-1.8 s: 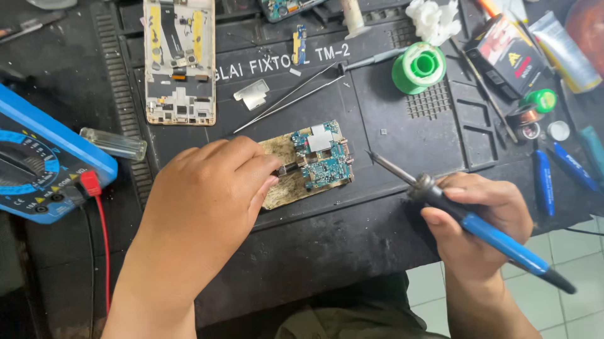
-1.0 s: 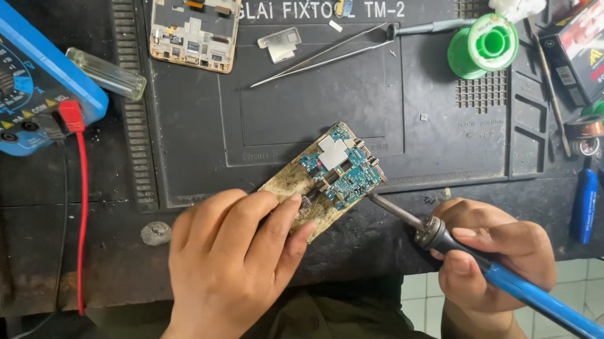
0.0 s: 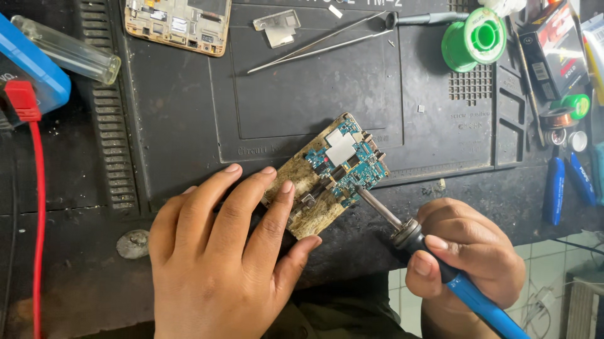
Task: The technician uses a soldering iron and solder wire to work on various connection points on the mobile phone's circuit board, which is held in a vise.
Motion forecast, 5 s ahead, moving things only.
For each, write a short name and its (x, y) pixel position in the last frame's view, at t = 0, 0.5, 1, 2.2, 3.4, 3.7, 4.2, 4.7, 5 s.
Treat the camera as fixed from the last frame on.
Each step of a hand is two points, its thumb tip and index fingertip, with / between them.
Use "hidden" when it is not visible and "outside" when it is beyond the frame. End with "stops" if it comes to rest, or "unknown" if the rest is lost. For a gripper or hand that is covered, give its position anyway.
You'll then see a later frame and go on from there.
blue-handled soldering iron: (439, 265) (431, 263) (431, 263) (432, 265) (512, 251) (567, 281) (523, 241) (475, 302) (453, 286)
right hand: (420, 252)/(435, 244) (417, 256)/(433, 245) (414, 255)/(431, 244) (431, 265)/(437, 253) (522, 250)/(515, 232) (583, 293)/(575, 260) (532, 233)/(521, 220) (476, 320)/(489, 305) (450, 298)/(464, 291)

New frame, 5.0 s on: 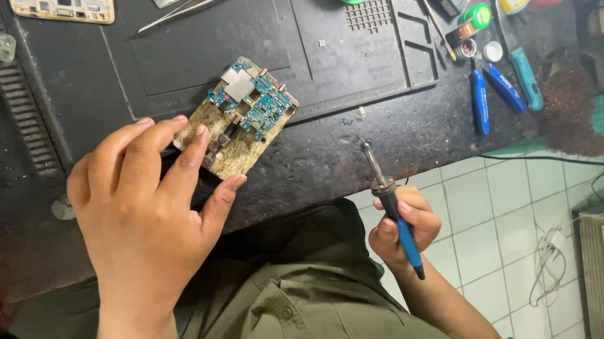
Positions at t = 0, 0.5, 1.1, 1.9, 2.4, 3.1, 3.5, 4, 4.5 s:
blue-handled soldering iron: (393, 209) (426, 163) (349, 166) (346, 173) (346, 173) (350, 179) (344, 175) (351, 170) (353, 171)
left hand: (238, 167)/(203, 137) (241, 170)/(198, 136) (225, 156)/(208, 136) stops
right hand: (391, 221)/(403, 212) (400, 165)/(426, 140) (343, 173)/(349, 151) (339, 175)/(347, 157) (340, 177)/(349, 159) (348, 181)/(354, 160) (343, 181)/(349, 160) (346, 168)/(353, 154) (350, 173)/(354, 154)

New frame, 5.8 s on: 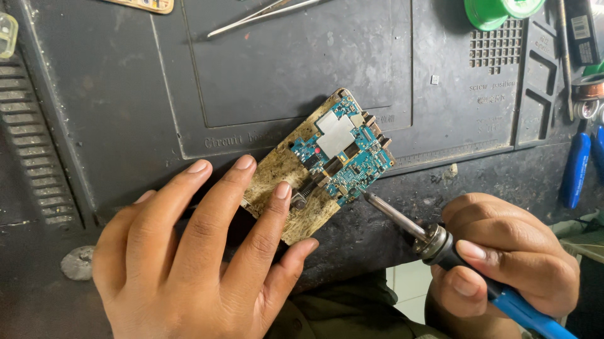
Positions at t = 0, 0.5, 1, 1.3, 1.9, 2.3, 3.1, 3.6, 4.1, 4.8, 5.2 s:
blue-handled soldering iron: (456, 263) (456, 264) (465, 261) (464, 262) (464, 259) (464, 263) (463, 258) (463, 259) (457, 258) (445, 259) (437, 262)
right hand: (470, 268)/(466, 248) (463, 268)/(465, 250) (479, 265)/(475, 247) (477, 265)/(474, 249) (470, 271)/(475, 242) (473, 273)/(476, 247) (472, 269)/(474, 241) (471, 271)/(473, 240) (463, 265)/(467, 238) (440, 263)/(457, 247) (425, 269)/(453, 259)

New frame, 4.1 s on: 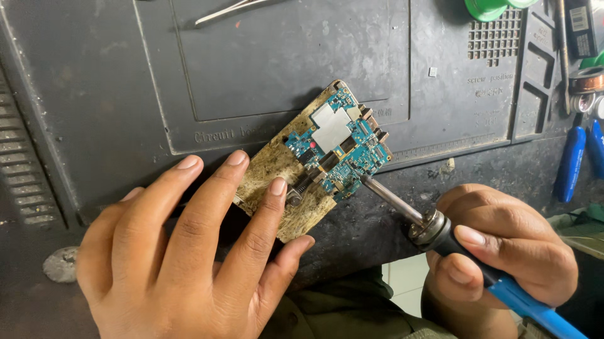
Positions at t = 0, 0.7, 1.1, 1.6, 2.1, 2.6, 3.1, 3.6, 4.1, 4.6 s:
blue-handled soldering iron: (456, 253) (444, 254) (435, 257) (438, 256) (441, 255) (440, 255) (446, 255) (449, 258) (442, 256) (440, 259)
right hand: (462, 260)/(466, 233) (438, 259)/(456, 243) (423, 265)/(452, 255) (426, 271)/(452, 248) (439, 271)/(457, 242) (437, 265)/(453, 237) (440, 257)/(455, 236) (454, 263)/(461, 240) (434, 263)/(455, 249) (428, 264)/(454, 251)

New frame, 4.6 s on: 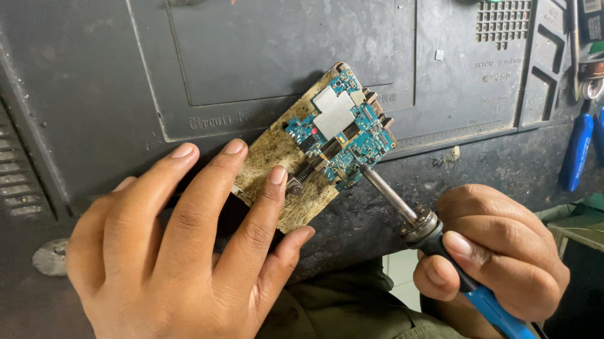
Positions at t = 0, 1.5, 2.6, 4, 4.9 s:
blue-handled soldering iron: (444, 251) (432, 254) (430, 253) (455, 266) (479, 270)
small vise with blue circuit board: (313, 152) (315, 150) (316, 150) (317, 153) (327, 152)
right hand: (431, 257)/(458, 243) (421, 267)/(454, 255) (419, 270)/(454, 252) (443, 263)/(464, 246) (448, 243)/(471, 232)

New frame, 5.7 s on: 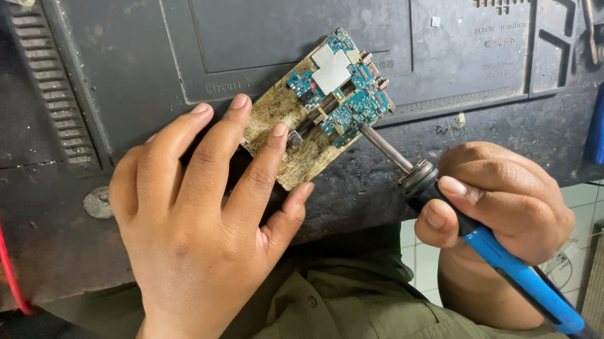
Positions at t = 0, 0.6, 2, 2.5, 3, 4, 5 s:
blue-handled soldering iron: (463, 224) (463, 225) (467, 236) (470, 236) (469, 234) (471, 232) (482, 237)
left hand: (308, 174)/(283, 131) (309, 178)/(283, 132) (306, 178)/(283, 134) (306, 175)/(283, 137) (307, 176)/(282, 136) (306, 175)/(284, 133) (317, 184)/(283, 149)
right hand: (431, 203)/(455, 191) (429, 203)/(457, 193) (444, 213)/(465, 203) (449, 211)/(466, 203) (450, 212)/(466, 201) (459, 225)/(471, 205) (468, 231)/(480, 208)

